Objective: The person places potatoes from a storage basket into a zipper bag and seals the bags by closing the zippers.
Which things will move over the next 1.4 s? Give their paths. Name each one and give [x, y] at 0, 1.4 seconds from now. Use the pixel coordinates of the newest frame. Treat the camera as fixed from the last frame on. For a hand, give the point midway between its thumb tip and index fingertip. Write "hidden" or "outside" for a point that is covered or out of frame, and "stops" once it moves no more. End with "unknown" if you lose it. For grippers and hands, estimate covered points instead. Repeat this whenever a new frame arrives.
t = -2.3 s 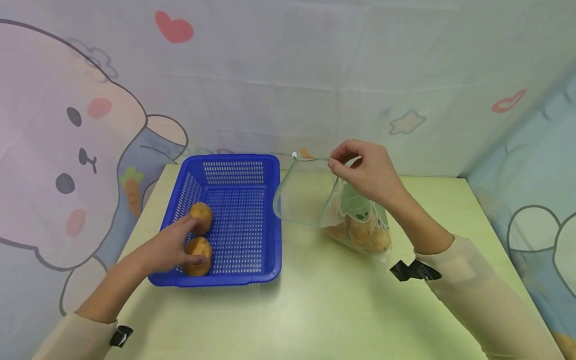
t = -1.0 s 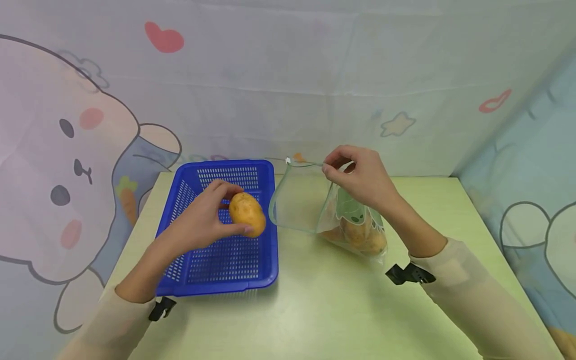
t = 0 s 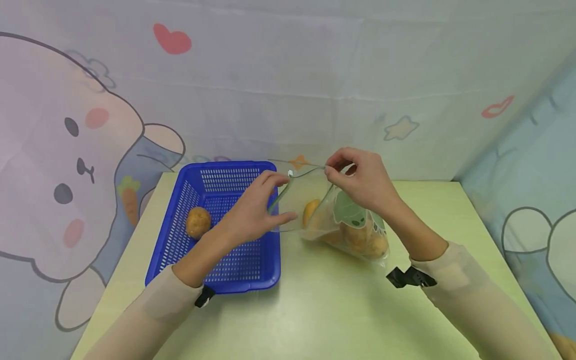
round yellow-brown potato: [198, 223] [211, 226]
left hand: [290, 197] [215, 220]

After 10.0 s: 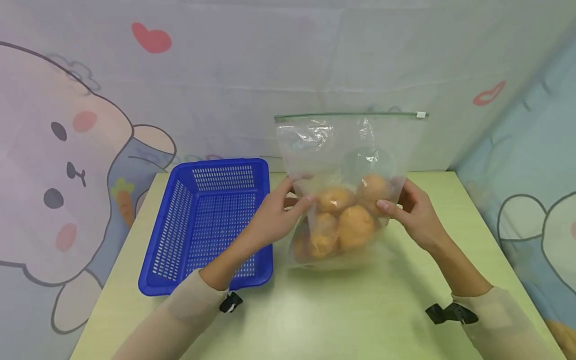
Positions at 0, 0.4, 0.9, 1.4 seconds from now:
clear zipper bag with potatoes: [345, 192] [359, 216] [366, 237] [366, 234]
left hand: [311, 187] [322, 189] [326, 208] [330, 220]
right hand: [371, 194] [380, 197] [384, 211] [390, 210]

